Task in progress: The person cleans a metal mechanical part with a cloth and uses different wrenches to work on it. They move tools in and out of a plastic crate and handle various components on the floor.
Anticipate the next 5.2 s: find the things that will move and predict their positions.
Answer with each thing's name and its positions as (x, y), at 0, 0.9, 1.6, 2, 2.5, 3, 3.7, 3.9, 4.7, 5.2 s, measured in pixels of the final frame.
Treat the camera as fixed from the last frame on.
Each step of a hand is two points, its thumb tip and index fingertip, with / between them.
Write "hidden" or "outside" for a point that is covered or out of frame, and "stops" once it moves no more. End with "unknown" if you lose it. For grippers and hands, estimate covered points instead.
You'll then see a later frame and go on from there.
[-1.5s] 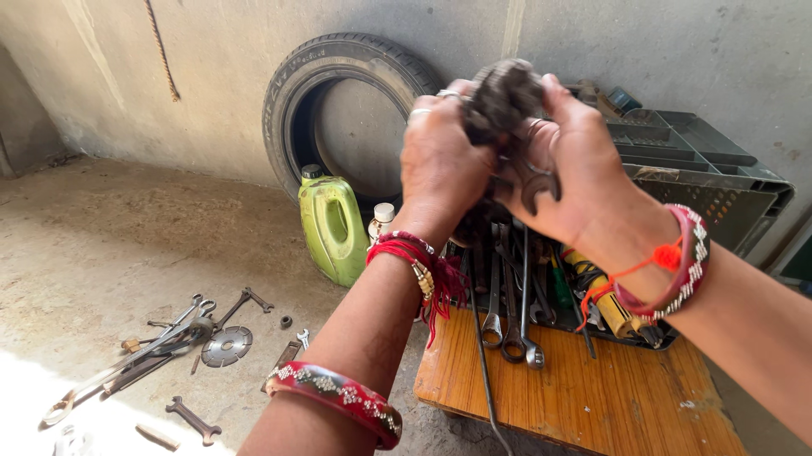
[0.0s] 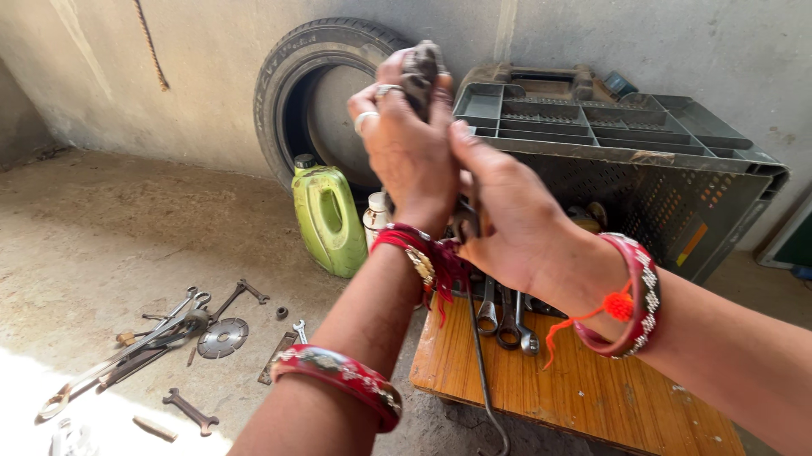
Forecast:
dark patterned cloth rag: (420, 76) (375, 79) (469, 96) (427, 77) (403, 65) (407, 83) (434, 62) (421, 61) (428, 76) (423, 76)
open-ended steel wrench: (464, 213) (425, 134) (501, 126) (481, 123) (455, 119) (420, 58) (479, 83) (472, 86) (475, 100) (465, 103)
left hand: (443, 74)/(400, 47) (377, 65)/(364, 74) (413, 96)/(432, 107) (492, 62)/(386, 67) (436, 51)/(374, 37) (447, 91)/(394, 56) (460, 61)/(415, 16) (453, 61)/(403, 17) (443, 88)/(411, 34) (445, 84)/(408, 38)
right hand: (464, 119)/(422, 139) (460, 163)/(441, 125) (493, 120)/(493, 120) (469, 145)/(464, 155) (462, 128)/(441, 102) (463, 79)/(427, 58) (498, 101)/(468, 76) (491, 104)/(464, 75) (491, 114)/(462, 89) (484, 115)/(456, 89)

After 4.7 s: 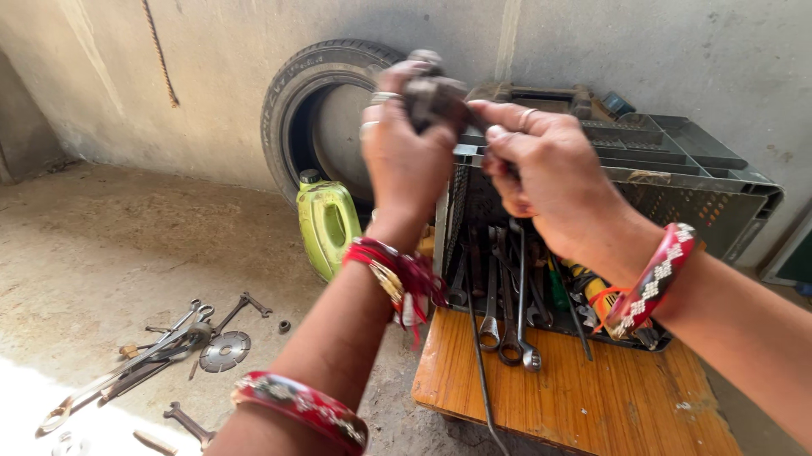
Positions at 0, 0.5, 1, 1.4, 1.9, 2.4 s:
dark patterned cloth rag: (434, 99) (429, 99) (379, 88) (373, 85) (443, 107) (454, 112)
open-ended steel wrench: (478, 122) (469, 125) (432, 139) (428, 136) (473, 165) (482, 168)
left hand: (448, 110)/(418, 60) (450, 106)/(415, 64) (409, 90)/(364, 62) (405, 87)/(361, 58) (463, 130)/(441, 70) (457, 134)/(449, 76)
right hand: (494, 135)/(466, 111) (487, 137)/(461, 111) (444, 236)/(437, 120) (446, 203)/(434, 128) (490, 150)/(446, 132) (486, 150)/(449, 130)

